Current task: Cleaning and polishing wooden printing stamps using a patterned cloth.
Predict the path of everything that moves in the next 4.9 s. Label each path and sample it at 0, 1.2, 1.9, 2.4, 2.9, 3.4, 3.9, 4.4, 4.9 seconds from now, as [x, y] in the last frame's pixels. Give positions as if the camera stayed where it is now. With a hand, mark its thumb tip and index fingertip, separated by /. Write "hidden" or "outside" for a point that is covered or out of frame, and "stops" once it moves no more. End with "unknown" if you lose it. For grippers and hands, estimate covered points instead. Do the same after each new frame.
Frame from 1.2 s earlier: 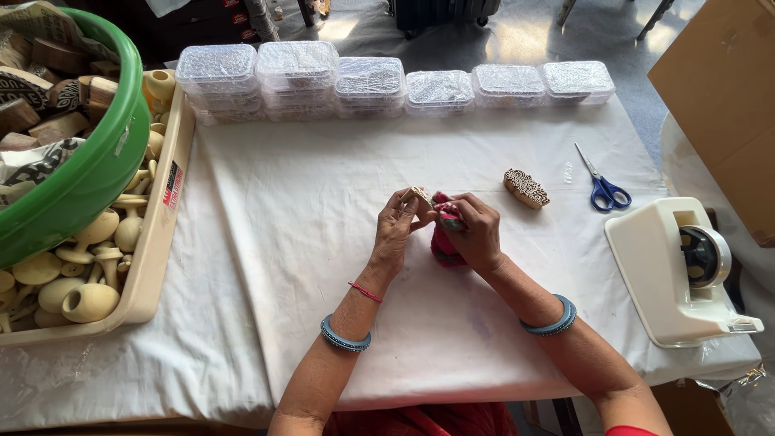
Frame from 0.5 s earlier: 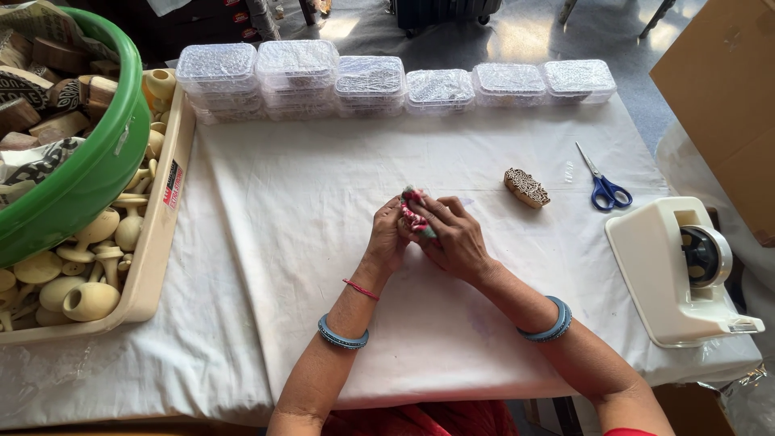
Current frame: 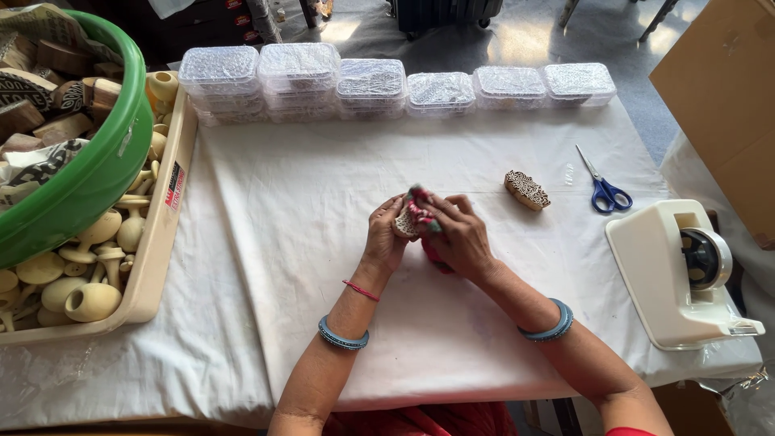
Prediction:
carved wooden stamp with curved tip: [404, 219] [391, 211] [395, 209] [389, 208] [411, 210] [420, 207] [404, 200] [411, 198] [411, 192]
red patterned cloth: [426, 224] [413, 231] [406, 236] [402, 242] [431, 237] [437, 233] [440, 231] [428, 239] [428, 247]
left hand: [395, 197]/[410, 192] [384, 195]/[398, 189] [391, 198]/[403, 193] [382, 195]/[394, 189] [399, 194]/[408, 185] [412, 200]/[426, 188] [426, 205]/[411, 191] [421, 204]/[403, 205] [398, 193]/[410, 191]
right hand: [420, 232]/[418, 208] [412, 244]/[404, 222] [407, 250]/[400, 226] [405, 253]/[397, 232] [409, 237]/[422, 210] [420, 230]/[429, 199] [427, 224]/[437, 198] [431, 237]/[420, 216] [426, 236]/[425, 219]

